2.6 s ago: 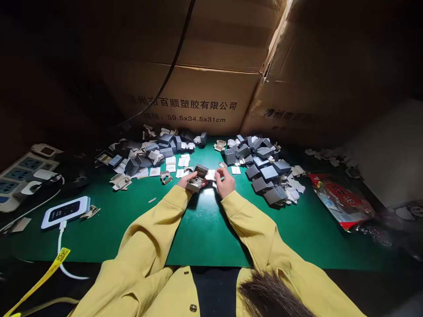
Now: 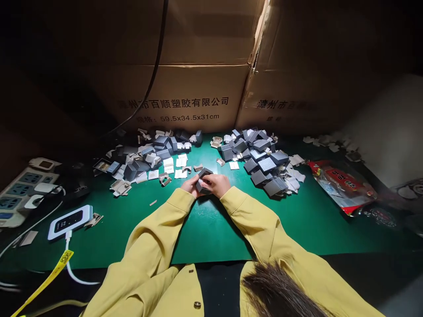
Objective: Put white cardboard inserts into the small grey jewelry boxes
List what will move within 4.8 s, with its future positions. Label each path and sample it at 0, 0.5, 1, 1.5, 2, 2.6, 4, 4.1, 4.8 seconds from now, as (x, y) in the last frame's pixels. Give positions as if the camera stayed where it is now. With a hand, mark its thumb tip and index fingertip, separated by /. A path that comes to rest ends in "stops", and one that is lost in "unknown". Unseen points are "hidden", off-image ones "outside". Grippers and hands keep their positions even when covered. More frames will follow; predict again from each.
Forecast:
small grey hinged jewelry box: (204, 181) (202, 179) (193, 175) (156, 166) (167, 171) (193, 176) (202, 176) stops
folded white cardboard insert: hidden hidden hidden hidden (198, 167) (211, 174) (202, 172) (202, 171) (203, 178)
left hand: (199, 175)/(207, 174) (198, 173)/(203, 169) (189, 169)/(195, 165) (147, 163)/(157, 156) (162, 166)/(169, 159) (188, 170)/(197, 165) (195, 170)/(202, 167) (196, 169)/(201, 167) (200, 170)/(203, 167)
right hand: (201, 184)/(202, 181) (204, 179)/(202, 178) (197, 173)/(193, 172) (170, 173)/(171, 171) (202, 165)/(200, 167) (213, 175)/(217, 169) (204, 169)/(201, 170) (204, 169)/(201, 170) (206, 168)/(205, 163)

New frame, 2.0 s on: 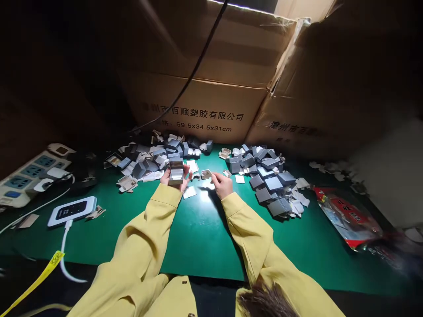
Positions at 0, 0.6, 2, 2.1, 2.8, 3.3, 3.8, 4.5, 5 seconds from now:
small grey hinged jewelry box: (176, 173) (200, 182) (209, 183) (209, 183) (210, 186) (203, 185) (195, 179) (198, 185) (203, 187)
folded white cardboard insert: (206, 174) (218, 183) (210, 179) (210, 179) (209, 186) (202, 188) (195, 182) (199, 188) (204, 190)
folded white cardboard insert: hidden hidden hidden hidden hidden hidden hidden (215, 173) (223, 185)
left hand: (172, 168)/(180, 162) (196, 175)/(205, 172) (203, 177)/(209, 175) (203, 176)/(209, 174) (208, 177)/(211, 175) (206, 178)/(206, 174) (196, 170)/(202, 169) (199, 176)/(206, 174) (207, 180)/(212, 180)
right hand: (211, 173)/(208, 174) (220, 184)/(224, 179) (212, 177)/(209, 177) (212, 177)/(209, 177) (214, 176)/(213, 171) (205, 176)/(203, 175) (200, 157)/(198, 151) (217, 175)/(216, 171) (232, 191)/(227, 187)

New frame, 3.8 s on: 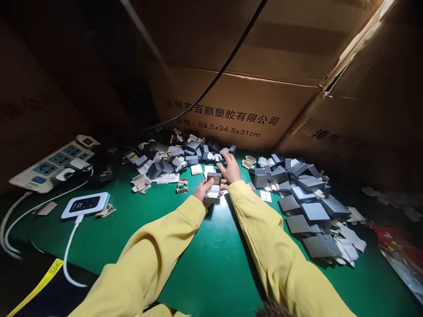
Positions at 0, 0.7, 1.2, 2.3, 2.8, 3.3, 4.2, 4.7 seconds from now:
small grey hinged jewelry box: (213, 188) (215, 195) (221, 198) (227, 206) (229, 210) (222, 204) (231, 204) (229, 203)
folded white cardboard insert: (213, 192) (216, 198) (222, 202) (227, 210) (228, 214) hidden hidden hidden
folded white cardboard insert: hidden (237, 184) (245, 200) (245, 204) (246, 204) (254, 200) (247, 195) (241, 199)
left hand: (216, 177)/(222, 177) (218, 184)/(226, 183) (227, 191)/(233, 191) (236, 198)/(239, 201) (239, 202)/(240, 203) (228, 199)/(225, 193) (232, 206)/(235, 190) (238, 211)/(235, 189)
right hand: (220, 163)/(219, 155) (240, 187)/(238, 182) (256, 210)/(251, 205) (245, 209)/(245, 196) (247, 210)/(246, 197) (252, 207)/(253, 196) (245, 203)/(247, 190) (240, 208)/(240, 195)

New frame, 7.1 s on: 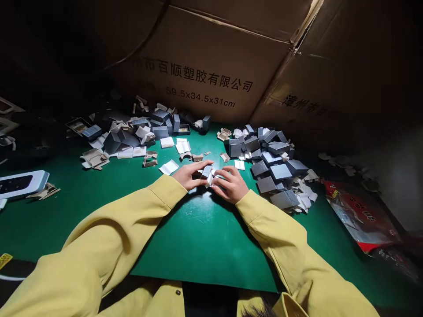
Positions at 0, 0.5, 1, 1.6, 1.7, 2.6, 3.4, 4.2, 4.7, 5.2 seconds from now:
small grey hinged jewelry box: (204, 175) (204, 174) (204, 175) (205, 175) (205, 176) (212, 179) (210, 176) (210, 176) (210, 182) (209, 180)
folded white cardboard insert: (211, 178) (215, 181) (216, 180) (215, 180) (214, 180) (216, 182) (209, 183) (210, 185) (208, 187) (206, 181)
left hand: (209, 182)/(213, 162) (210, 184)/(213, 163) (210, 184)/(213, 162) (209, 185)/(213, 163) (209, 185)/(213, 164) (208, 184)/(213, 163) (205, 174)/(209, 170) (214, 179)/(215, 176) (210, 182)/(207, 186) (209, 169)/(205, 183)
right hand: (211, 187)/(212, 185) (208, 185)/(209, 174) (211, 182)/(210, 177) (208, 186)/(208, 183) (208, 185)/(207, 182) (225, 169)/(219, 175) (213, 180)/(215, 187) (214, 176)/(217, 183) (214, 176)/(213, 178) (212, 174)/(212, 176)

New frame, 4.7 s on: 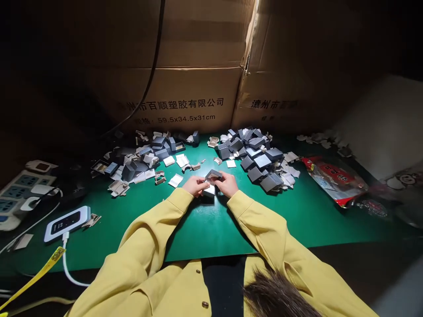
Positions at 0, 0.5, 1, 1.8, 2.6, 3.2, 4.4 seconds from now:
small grey hinged jewelry box: (210, 184) (209, 183) (211, 181) (212, 178) (236, 160) (229, 165) (229, 165)
left hand: (210, 184)/(209, 187) (207, 174)/(206, 185) (212, 176)/(209, 186) (209, 188)/(210, 174) (234, 166)/(232, 157) (207, 166)/(208, 154) (157, 161)/(146, 153)
right hand: (212, 178)/(212, 180) (210, 177)/(211, 179) (214, 173)/(214, 177) (207, 181)/(208, 179) (240, 164)/(234, 159) (232, 171)/(234, 154) (202, 176)/(197, 171)

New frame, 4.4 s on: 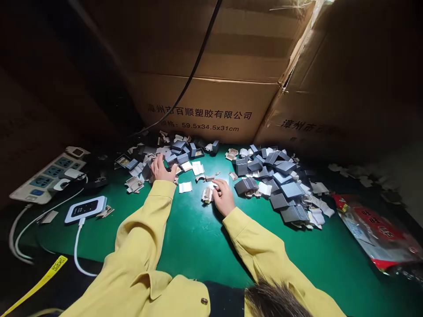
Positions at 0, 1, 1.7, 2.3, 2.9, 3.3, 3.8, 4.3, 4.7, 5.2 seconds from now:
small grey hinged jewelry box: (171, 159) hidden (207, 187) (212, 190) (217, 193) stops
flat white cardboard insert: (186, 187) (191, 186) (222, 193) (223, 188) (215, 194) (214, 196) (214, 198) (215, 199) (215, 200) hidden
right hand: (215, 190)/(211, 183) (192, 191)/(195, 190) (225, 194)/(223, 192) (225, 189)/(222, 188) (217, 191)/(216, 192) (216, 193)/(216, 194) stops

